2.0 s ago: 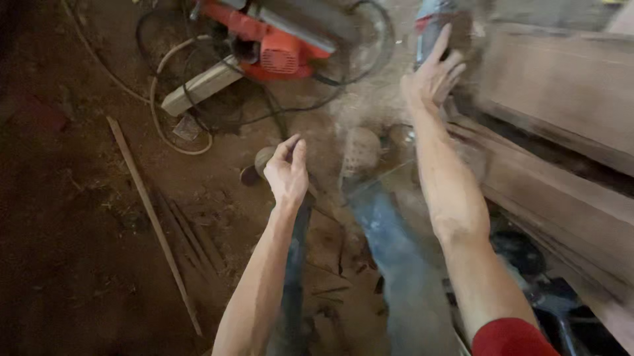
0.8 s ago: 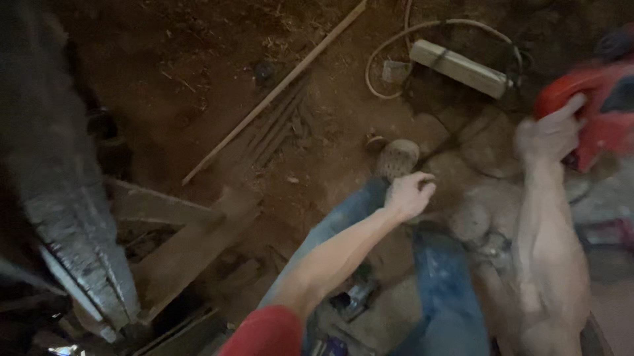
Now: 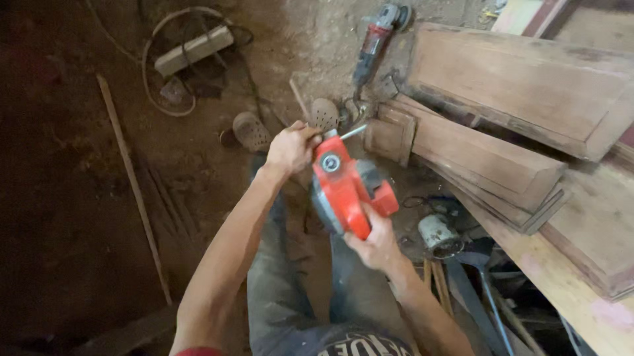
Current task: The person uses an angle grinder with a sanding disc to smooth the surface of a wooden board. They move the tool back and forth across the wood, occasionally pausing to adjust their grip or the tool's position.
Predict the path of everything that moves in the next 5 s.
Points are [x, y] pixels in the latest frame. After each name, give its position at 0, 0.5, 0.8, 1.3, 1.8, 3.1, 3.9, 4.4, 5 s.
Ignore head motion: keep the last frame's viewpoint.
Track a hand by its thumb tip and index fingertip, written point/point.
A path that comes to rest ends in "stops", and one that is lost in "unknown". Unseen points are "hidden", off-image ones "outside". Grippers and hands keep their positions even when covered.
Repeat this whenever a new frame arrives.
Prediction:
red electric planer: [349, 186] [361, 200] [374, 191] [362, 194] [378, 196] [248, 233] [214, 289] [157, 355] [198, 277]
small thin wooden board: [302, 107] [300, 134] [322, 122] [290, 121] [304, 115] [169, 235] stops
left hand: [319, 139]/[318, 135] [319, 160]/[314, 159] [327, 158]/[323, 151] [325, 169]/[287, 169] [334, 140]/[334, 128] [241, 242]/[249, 248] [193, 301]/[198, 305] outside [176, 304]/[174, 295]
right hand: [348, 236]/[352, 205] [358, 252]/[355, 211] [368, 236]/[374, 203] [374, 226]/[381, 207] [371, 242]/[381, 206] [319, 247]/[317, 240] [264, 288]/[270, 276] [222, 293]/[221, 276] [230, 312]/[228, 300]

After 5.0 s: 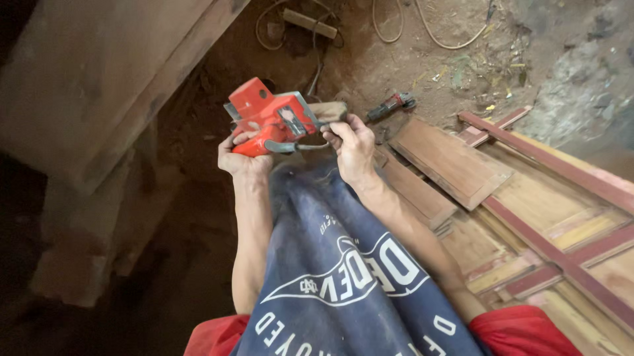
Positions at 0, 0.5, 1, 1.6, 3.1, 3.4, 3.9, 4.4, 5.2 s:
red electric planer: [269, 119] [294, 108] [338, 99] [382, 95] [373, 115] [364, 120] [393, 117] [389, 111] [391, 99]
small thin wooden board: [328, 112] [328, 112] [329, 113] [331, 114] hidden hidden [346, 139] [351, 130] [344, 122]
left hand: [234, 134]/[237, 125] [256, 110]/[262, 104] [367, 81]/[370, 93] [310, 133]/[314, 127] [333, 152]/[328, 152] [326, 148]/[321, 147] [325, 174]/[336, 163] [328, 159]/[337, 134] [340, 166]/[342, 128]
right hand: [337, 123]/[334, 117] [392, 126]/[390, 130] [353, 130]/[353, 96] [402, 101]/[406, 100] [384, 115]/[384, 111] [376, 117]/[377, 114] [411, 111]/[416, 111] [422, 118]/[422, 116] [415, 97]/[417, 97]

